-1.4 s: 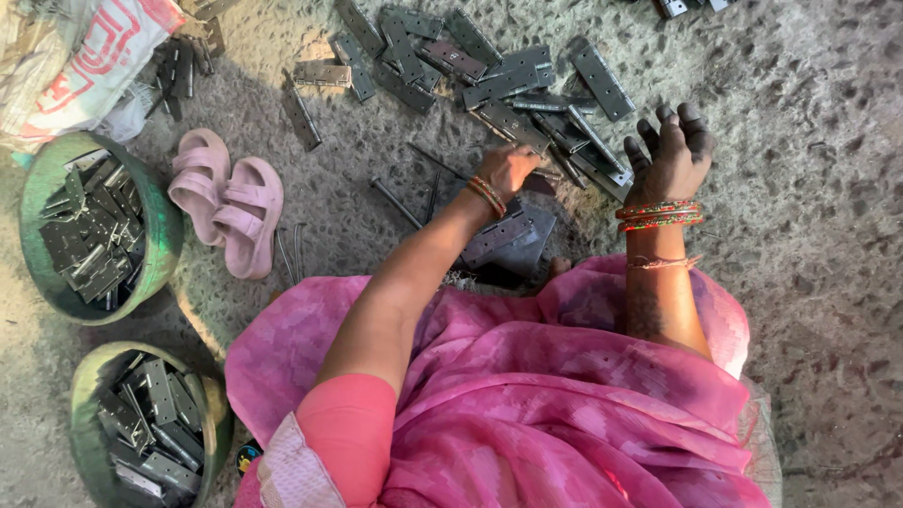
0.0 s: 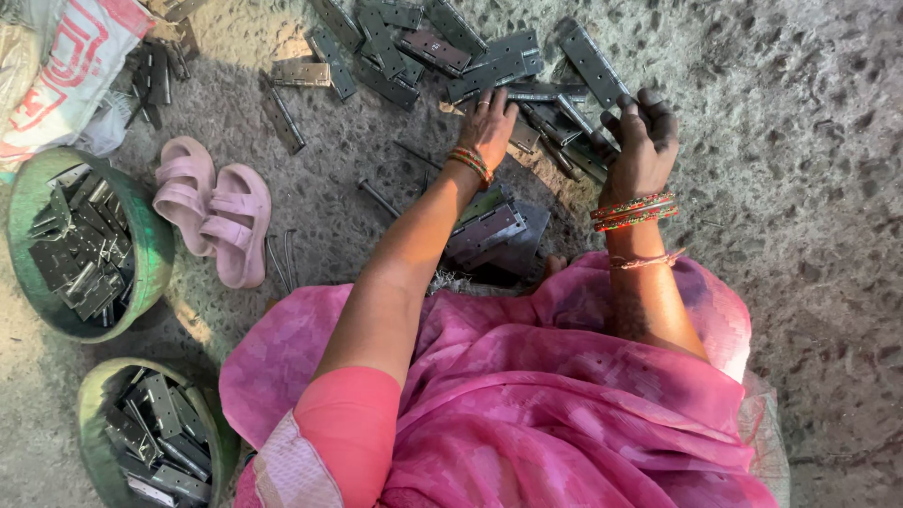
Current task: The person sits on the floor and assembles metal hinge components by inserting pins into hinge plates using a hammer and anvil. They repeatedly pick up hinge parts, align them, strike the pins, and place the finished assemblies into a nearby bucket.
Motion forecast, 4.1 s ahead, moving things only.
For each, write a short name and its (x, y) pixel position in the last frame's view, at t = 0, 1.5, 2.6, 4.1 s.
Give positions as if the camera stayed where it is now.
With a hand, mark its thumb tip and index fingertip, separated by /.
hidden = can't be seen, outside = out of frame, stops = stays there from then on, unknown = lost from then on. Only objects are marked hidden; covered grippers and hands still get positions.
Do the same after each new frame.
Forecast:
dark metal hinge with holes: (485, 233) (492, 187) (507, 183) (532, 174)
left hand: (512, 112)/(518, 96) (471, 202)/(477, 171) (447, 150)/(449, 134) (529, 209)/(516, 163)
right hand: (634, 109)/(641, 94) (489, 182)/(495, 178) (507, 170)/(509, 177) (512, 173)/(568, 160)

